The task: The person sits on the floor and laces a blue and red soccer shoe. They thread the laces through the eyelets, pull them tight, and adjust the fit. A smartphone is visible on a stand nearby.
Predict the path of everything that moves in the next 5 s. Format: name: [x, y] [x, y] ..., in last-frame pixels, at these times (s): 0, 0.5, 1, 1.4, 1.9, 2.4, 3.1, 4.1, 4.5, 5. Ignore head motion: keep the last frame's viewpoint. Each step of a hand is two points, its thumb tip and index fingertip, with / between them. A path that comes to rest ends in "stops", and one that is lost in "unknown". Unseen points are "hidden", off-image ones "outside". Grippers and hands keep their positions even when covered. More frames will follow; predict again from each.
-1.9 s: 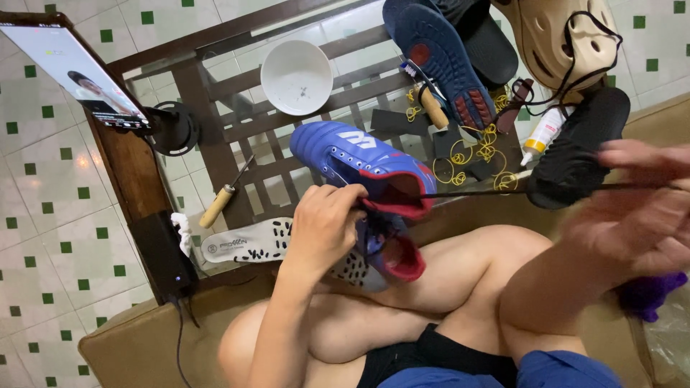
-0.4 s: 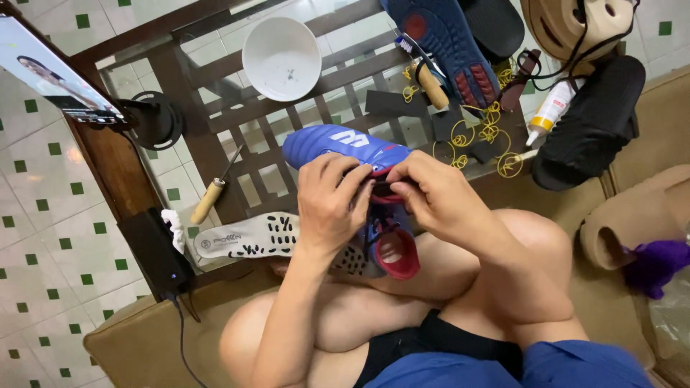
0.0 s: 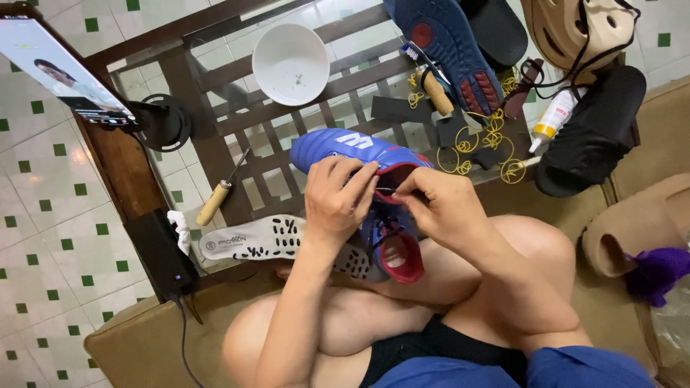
black shoelace: [386, 191] [386, 184] [377, 181] [375, 180] [375, 179] [364, 183] [344, 171] [387, 194] [375, 209] [379, 180]
left hand: [375, 173]/[375, 165] [373, 171]/[371, 164] [367, 169]/[364, 161] [367, 169]/[362, 161] [370, 171]/[366, 163] [364, 167]/[364, 165] [324, 165]/[329, 174] [366, 237]/[365, 245] [366, 218]/[366, 229] [339, 179]/[340, 185]
right hand: [401, 195]/[399, 191] [398, 179]/[398, 173] [382, 176]/[378, 176] [380, 173]/[372, 174] [382, 174]/[373, 182] [378, 176]/[369, 178] [403, 158]/[375, 143] [369, 204]/[359, 156] [372, 215]/[373, 185] [413, 183]/[397, 174]

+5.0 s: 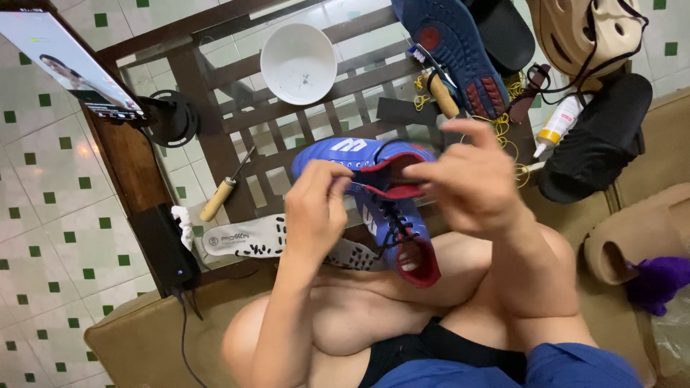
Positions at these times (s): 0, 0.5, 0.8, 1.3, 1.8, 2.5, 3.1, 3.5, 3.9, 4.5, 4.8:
blue and red soccer shoe: [363, 165] [373, 166] [375, 167] [370, 162] [365, 159] [375, 162] [371, 160] [365, 152] [364, 149] [362, 153] [367, 155]
black shoelace: [386, 180] [396, 178] [400, 181] [398, 182] [389, 181] [390, 188] [389, 186] [393, 176] [391, 169] [388, 178] [396, 166]
left hand: [346, 179]/[347, 185] [370, 168]/[377, 182] [380, 174]/[377, 179] [388, 183]/[386, 181] [381, 181]/[382, 179] [390, 189]/[390, 190] [383, 191]/[388, 199] [381, 183]/[386, 189] [378, 184]/[380, 187] [362, 182]/[359, 186] [361, 181]/[357, 180]
right hand: [420, 184]/[405, 174] [436, 186]/[407, 179] [425, 181]/[413, 185] [403, 171]/[424, 185] [393, 181]/[407, 193] [407, 184]/[414, 199] [395, 182]/[409, 187] [428, 188]/[406, 141] [411, 181]/[389, 127] [426, 171]/[393, 137] [436, 191]/[397, 141]

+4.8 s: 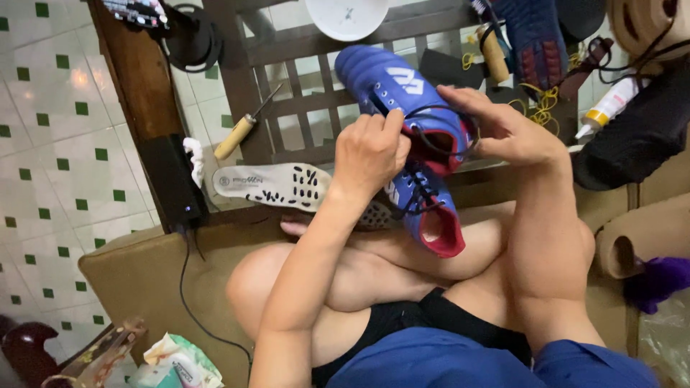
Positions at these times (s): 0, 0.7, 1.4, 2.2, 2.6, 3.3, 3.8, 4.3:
blue and red soccer shoe: [406, 105] [424, 94] [442, 82] [449, 77] [445, 81] [437, 90] [431, 82] [408, 96]
black shoelace: [437, 121] [469, 102] [357, 119] [465, 109] [458, 107] [428, 132] [432, 127] [419, 134]
left hand: [395, 133]/[392, 132] [394, 132]/[396, 130] [300, 150]/[299, 147] [411, 117]/[427, 101] [421, 113]/[440, 105] [414, 118]/[412, 133] [413, 116]/[423, 129] [412, 131]/[412, 132]
right hand: [473, 154]/[442, 93] [468, 125]/[455, 76] [482, 120]/[472, 66] [484, 120]/[475, 119] [486, 107]/[471, 102] [447, 127]/[453, 133] [448, 123]/[450, 123] [435, 134]/[435, 133]

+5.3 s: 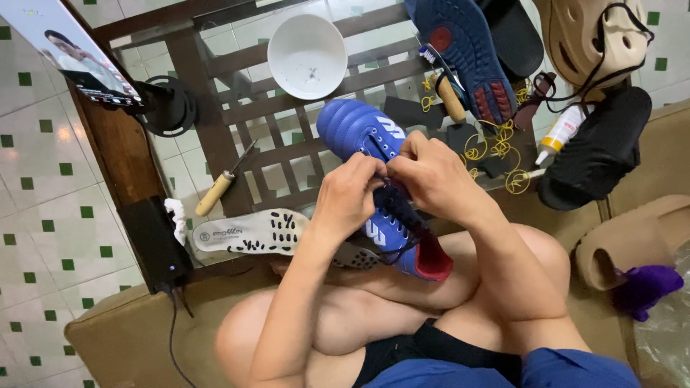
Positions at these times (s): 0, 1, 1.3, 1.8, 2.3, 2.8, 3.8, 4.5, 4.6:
blue and red soccer shoe: [372, 145] [389, 142] [395, 132] [403, 140] [414, 135] [415, 134] [398, 150] [395, 151] [391, 156]
black shoelace: [384, 178] [374, 166] [374, 160] [374, 175] [356, 163] [354, 173] [387, 176] [389, 176] [391, 181]
left hand: [384, 177]/[384, 174] [364, 158]/[361, 162] [352, 157]/[353, 163] [345, 167]/[347, 173] [312, 155]/[315, 158] [274, 172]/[279, 171] [388, 171]/[388, 174] stops
right hand: [396, 168]/[399, 176] [424, 179]/[417, 129] [419, 162]/[413, 113] [418, 139]/[401, 119] [424, 124]/[409, 123] [421, 125]/[407, 124] [413, 121]/[397, 143] [407, 124]/[400, 154] [401, 129]/[402, 158]

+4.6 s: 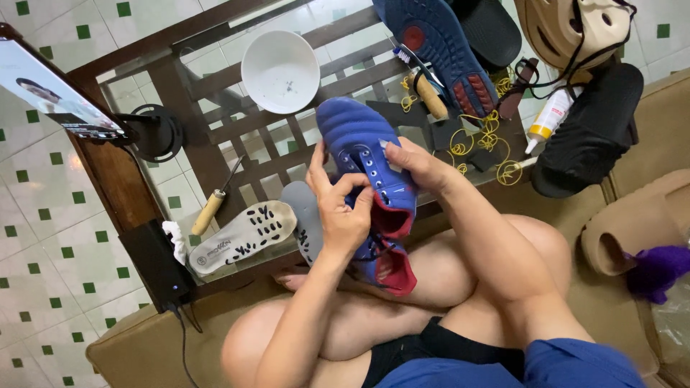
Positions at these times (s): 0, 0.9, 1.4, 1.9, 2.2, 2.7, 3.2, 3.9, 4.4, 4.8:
blue and red soccer shoe: [369, 164] [361, 160] [362, 160] [363, 156] [377, 161] [389, 163] [398, 164] [401, 165] [397, 169] [395, 169]
black shoelace: [372, 189] [377, 177] [405, 170] [402, 158] [396, 146] [401, 139] [422, 143] [406, 163] [394, 174] [389, 173]
left hand: [369, 182]/[366, 185] [351, 175]/[355, 176] [342, 176]/[355, 174] [349, 178]/[357, 166] [365, 189]/[365, 176] [380, 179]/[381, 166] [363, 160]/[381, 155] [378, 170]/[398, 157] [385, 172]/[384, 168] [387, 171]/[382, 169]
right hand: [374, 137]/[381, 164] [385, 168]/[384, 167] [498, 136]/[497, 133] [464, 116]/[465, 111] [449, 113]/[451, 105] [434, 114]/[435, 107] [464, 105]/[464, 94] [413, 156]/[412, 158] [399, 169]/[408, 170] [393, 168]/[401, 170]

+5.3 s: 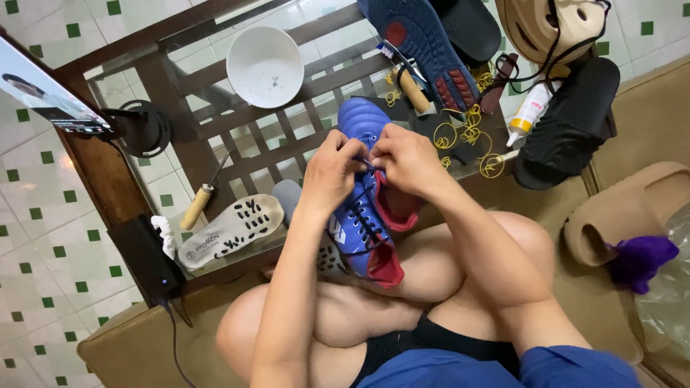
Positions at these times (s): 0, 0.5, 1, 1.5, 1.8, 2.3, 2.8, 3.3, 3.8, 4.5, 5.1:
blue and red soccer shoe: [377, 161] [377, 167] [379, 162] [357, 159] [355, 159] [356, 140] [352, 140] [347, 145] [336, 150] [331, 155] [344, 153]
black shoelace: [369, 163] [376, 174] [374, 172] [332, 169] [338, 166] [333, 160] [343, 161] [341, 170] [335, 172] [337, 170] [344, 173]
left hand: [368, 163]/[362, 158] [370, 177]/[362, 175] [354, 175]/[351, 173] [292, 168]/[291, 179] [304, 159]/[305, 167] [286, 150]/[291, 157] [332, 160]/[335, 161] [329, 161]/[332, 162] [315, 182]/[322, 179] [333, 169]/[328, 170] [343, 165]/[337, 170]
right hand: [372, 161]/[376, 161] [374, 168]/[371, 156] [391, 196]/[395, 138] [394, 186]/[397, 146] [388, 179]/[386, 148] [375, 168]/[402, 170] [372, 166]/[399, 168] [371, 173]/[395, 171] [371, 183]/[383, 182] [371, 182]/[371, 161] [350, 166]/[355, 168]

